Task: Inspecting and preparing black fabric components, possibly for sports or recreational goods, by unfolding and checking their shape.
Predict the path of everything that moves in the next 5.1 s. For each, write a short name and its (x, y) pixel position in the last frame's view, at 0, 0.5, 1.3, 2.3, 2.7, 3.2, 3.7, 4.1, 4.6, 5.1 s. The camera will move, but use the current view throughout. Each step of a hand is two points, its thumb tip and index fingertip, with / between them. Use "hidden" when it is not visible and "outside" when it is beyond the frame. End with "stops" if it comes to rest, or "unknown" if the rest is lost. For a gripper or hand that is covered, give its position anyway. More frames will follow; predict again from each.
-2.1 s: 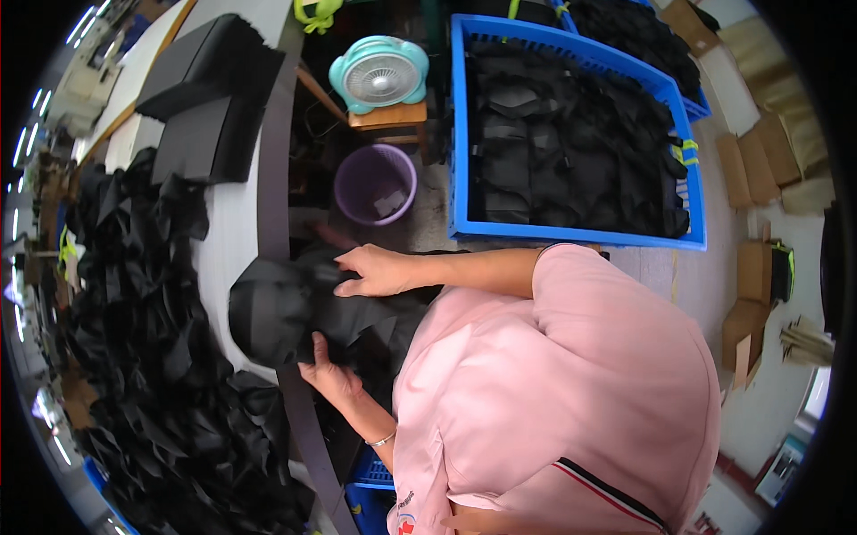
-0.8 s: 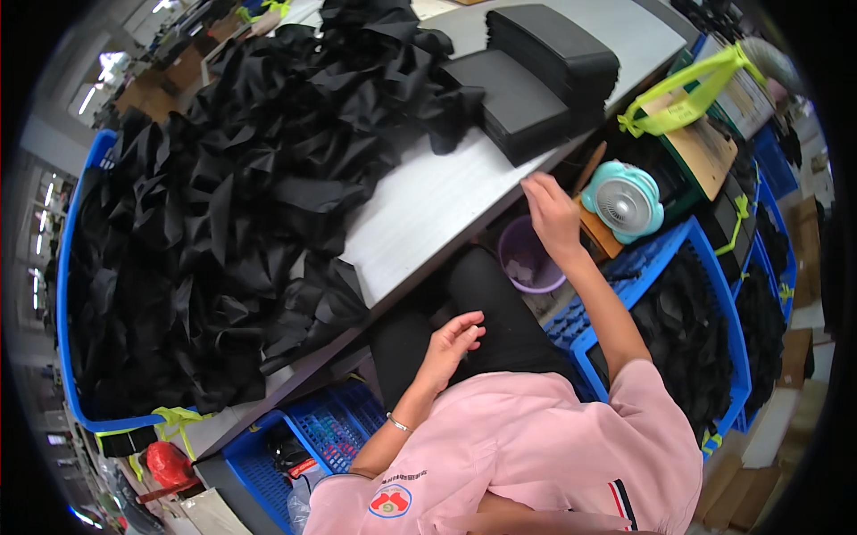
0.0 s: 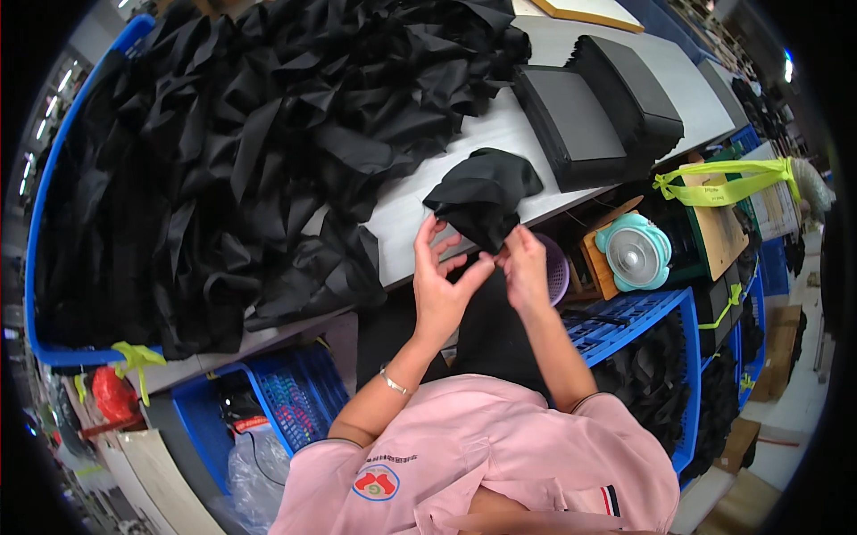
black fabric sleeve: (482, 197) (519, 229) (490, 226) (521, 298) (516, 318) (541, 241) (485, 243) (511, 260) (518, 340) (483, 357)
left hand: (479, 262)/(436, 219) (499, 246)/(491, 227) (533, 326)/(543, 316) (541, 387)/(547, 373) (480, 250)/(480, 245) (534, 330)/(529, 309) (450, 195)/(456, 202) (492, 253)/(489, 253) (479, 316)/(498, 324) (521, 304)/(544, 287)
right hand: (509, 222)/(498, 224) (519, 295)/(523, 281) (509, 249)/(496, 230) (498, 259)/(492, 236) (489, 277)/(482, 256) (515, 237)/(514, 214) (483, 300)/(471, 276) (518, 285)/(517, 258) (532, 294)/(518, 302) (401, 339)/(405, 346)

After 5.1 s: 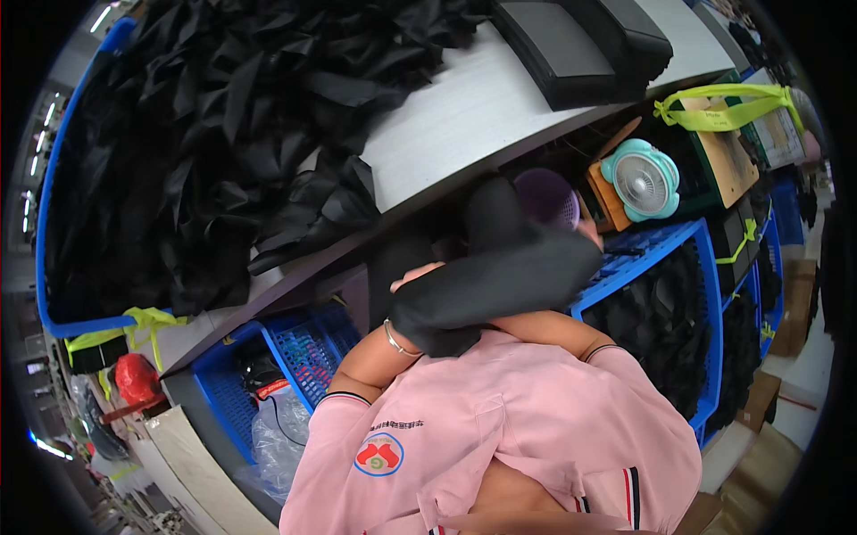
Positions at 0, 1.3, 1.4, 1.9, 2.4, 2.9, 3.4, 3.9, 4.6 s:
black fabric sleeve: (493, 284) (437, 181) (443, 181) (445, 129) (480, 96) (499, 106) (474, 95) (468, 96) (481, 106)
left hand: (520, 213)/(543, 198) (416, 164)/(428, 150) (425, 166)/(437, 152) (413, 155)/(426, 137) (441, 115)/(431, 97) (464, 120)/(472, 112) (432, 131)/(426, 115) (417, 141)/(411, 102) (481, 111)/(464, 95)
right hand: (406, 268)/(411, 276) (507, 162)/(515, 133) (499, 165)/(509, 132) (530, 103)/(537, 107) (530, 154)/(519, 150) (561, 138)/(526, 124) (526, 131)/(531, 122) (514, 132)/(526, 99) (546, 66)/(558, 61)

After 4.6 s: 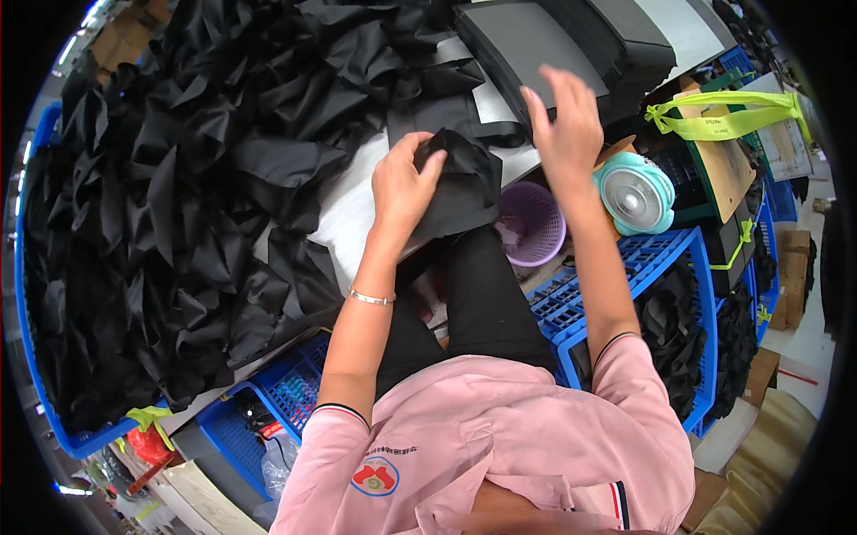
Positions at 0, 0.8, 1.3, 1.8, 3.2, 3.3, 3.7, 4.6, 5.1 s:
black fabric sleeve: (446, 154) (448, 172) (448, 172) (454, 135) (494, 218) (491, 219) (480, 192) (457, 188) (463, 200)
dark gray foam sheet: (528, 44) (412, 238) (441, 294) (484, 280) (489, 317) (485, 319) hidden hidden hidden
left hand: (446, 156)/(426, 136) (425, 286)/(459, 180) (467, 290)/(478, 262) (423, 199)/(437, 165) (473, 296)/(473, 254) (470, 299)/(467, 257) (432, 283)/(422, 245) (463, 278)/(468, 267) (419, 308)/(417, 296)
right hand: (524, 96)/(539, 86) (504, 304)/(505, 294) (490, 326)/(501, 288) (506, 291)/(510, 258) (523, 225)/(498, 212) (520, 227)/(495, 214) (463, 231)/(468, 210) (433, 252)/(436, 236) (439, 271)/(447, 261)

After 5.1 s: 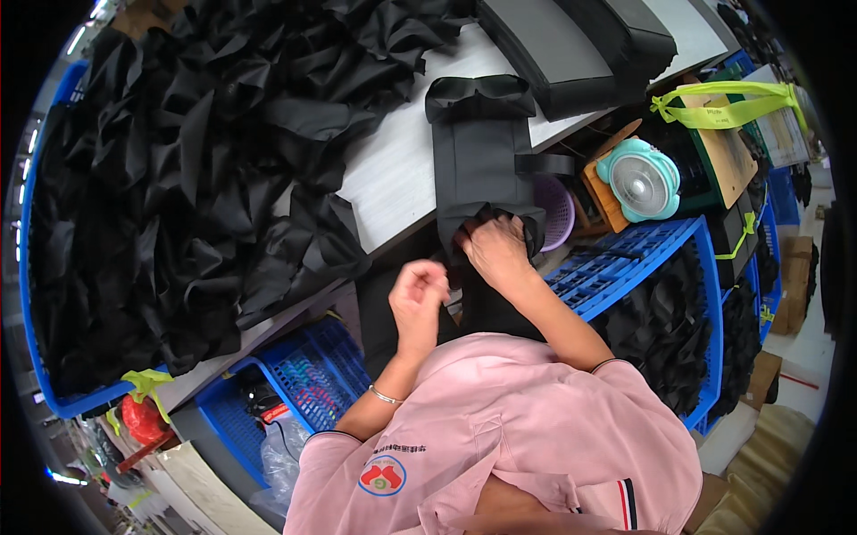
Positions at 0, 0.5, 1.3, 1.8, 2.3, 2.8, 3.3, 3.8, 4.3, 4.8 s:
black fabric sleeve: (485, 163) (495, 249) (635, 332) hidden hidden hidden hidden hidden hidden hidden
black fabric sleeve: hidden hidden hidden hidden (428, 23) (422, 49) (475, 147) (538, 246) (531, 290) (570, 210)
left hand: (439, 271)/(437, 259) (443, 252)/(449, 228) (526, 300)/(527, 266) (507, 288)/(509, 272) (486, 265)/(490, 248) (454, 190)/(429, 144) (501, 203)/(513, 192) (531, 291)/(524, 255) (490, 213)/(486, 206) (528, 291)/(535, 282)
right hand: (458, 238)/(465, 230) (548, 237)/(558, 235) (651, 330)/(647, 325) (594, 348)/(600, 342) (546, 176)/(548, 174) (458, 50)/(444, 31) (491, 210)/(492, 200) (498, 162)/(495, 124) (534, 238)/(526, 202) (541, 187)/(541, 150)

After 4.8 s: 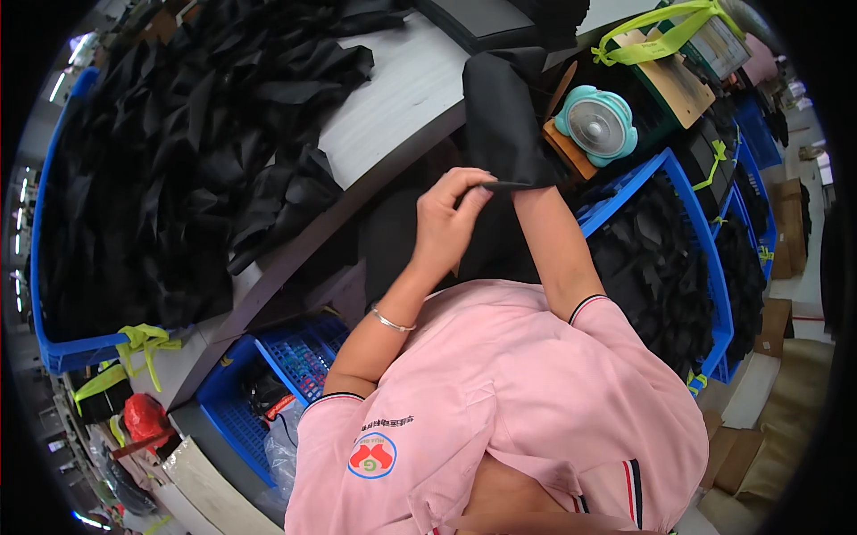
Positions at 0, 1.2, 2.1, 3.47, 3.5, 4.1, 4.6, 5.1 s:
black fabric sleeve: (509, 120) (444, 244) (383, 217) (400, 188) (391, 176) (427, 70) (419, 48) (394, 73)
left hand: (486, 190)/(490, 182) (390, 155)/(412, 170) (386, 131)/(373, 113) (393, 174)/(397, 162) (386, 173)/(390, 161) (393, 143)/(384, 135) (415, 100)/(396, 84) (364, 108)/(373, 80)
right hand: (486, 117)/(477, 84) (479, 202)/(462, 196) (456, 179)/(449, 185) (451, 141)/(453, 136) (456, 148)/(459, 142) (478, 59)/(478, 53) (423, 97)/(432, 84) (477, 89)/(472, 77)

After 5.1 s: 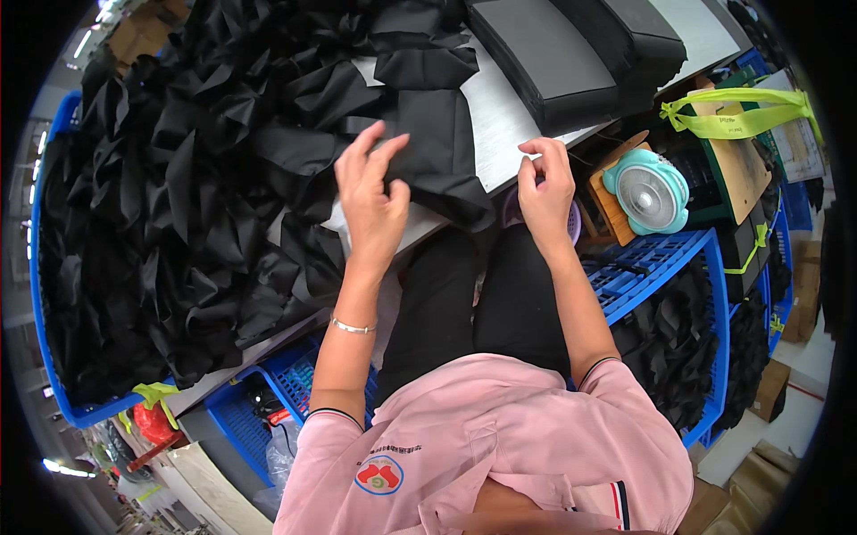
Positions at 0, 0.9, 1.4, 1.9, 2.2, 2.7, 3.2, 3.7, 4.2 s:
black fabric sleeve: (428, 136) (454, 137) (439, 139) (439, 139) (439, 139) (439, 139) (478, 119) (462, 171) (478, 186)
dark gray foam sheet: (544, 44) (544, 44) (539, 35) (511, 150) (509, 253) (500, 244) (510, 261) (496, 287) (495, 283)
left hand: (386, 180)/(400, 146) (466, 145)/(470, 123) (469, 148)/(456, 96) (504, 218)/(539, 197) (512, 270)/(538, 239) (459, 224)/(448, 202) (450, 207)/(482, 173) (476, 287)/(508, 251) (454, 265)/(442, 221)
right hand: (529, 166)/(526, 152) (424, 229)/(423, 222) (527, 58)/(540, 62) (549, 236)/(555, 221) (538, 304)/(538, 300) (527, 283)/(532, 247) (516, 247)/(519, 213) (484, 228)/(485, 226) (508, 214)/(488, 196)

